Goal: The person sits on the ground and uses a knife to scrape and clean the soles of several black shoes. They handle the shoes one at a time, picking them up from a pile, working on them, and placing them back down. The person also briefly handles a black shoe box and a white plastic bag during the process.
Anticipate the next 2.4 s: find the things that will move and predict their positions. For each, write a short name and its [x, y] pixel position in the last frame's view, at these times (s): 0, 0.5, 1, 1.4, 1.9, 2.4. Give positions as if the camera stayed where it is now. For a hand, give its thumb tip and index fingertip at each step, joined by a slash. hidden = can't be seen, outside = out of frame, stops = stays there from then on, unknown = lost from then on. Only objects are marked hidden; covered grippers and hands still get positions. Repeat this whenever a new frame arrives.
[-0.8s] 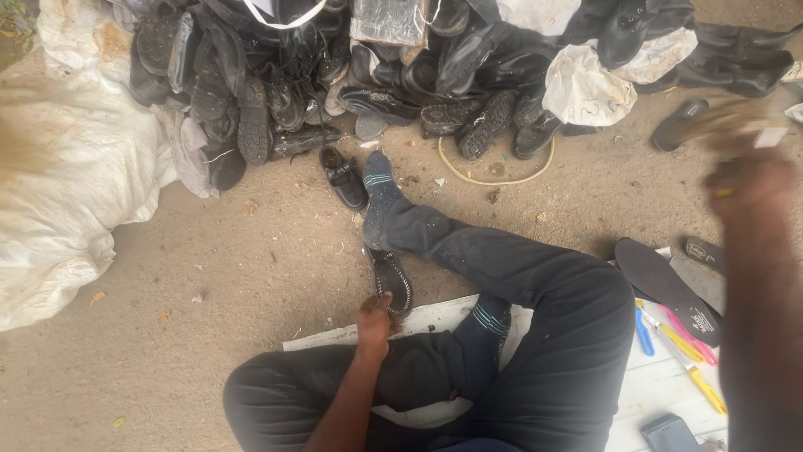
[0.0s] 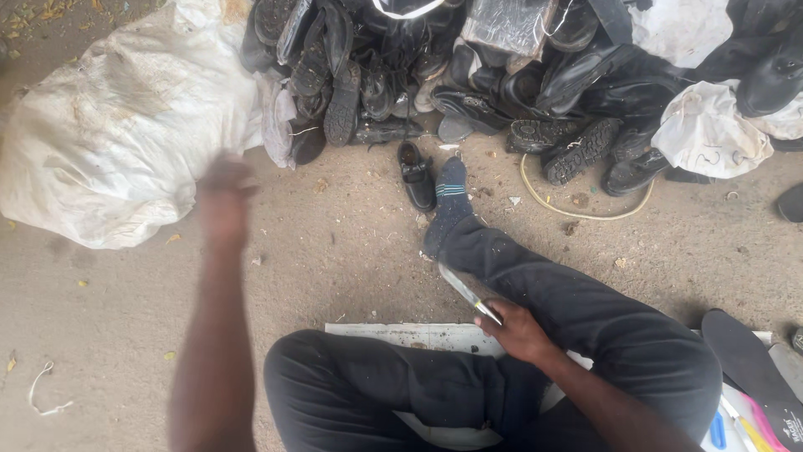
small black shoe with strap: [417, 176] [409, 194] [419, 273] stops
knife with dark handle: [469, 295] [474, 308] [473, 290] [455, 290] [445, 298] [438, 295]
left hand: [236, 165]/[244, 156] [395, 193]/[389, 191] [420, 291]/[420, 289] [423, 281]/[417, 275] [422, 283]/[416, 284] [416, 282]/[413, 281]
right hand: [477, 316]/[483, 313] [482, 330]/[485, 322] [486, 312]/[488, 307] [464, 304]/[465, 292] [458, 317]/[456, 295] [446, 310]/[447, 306]

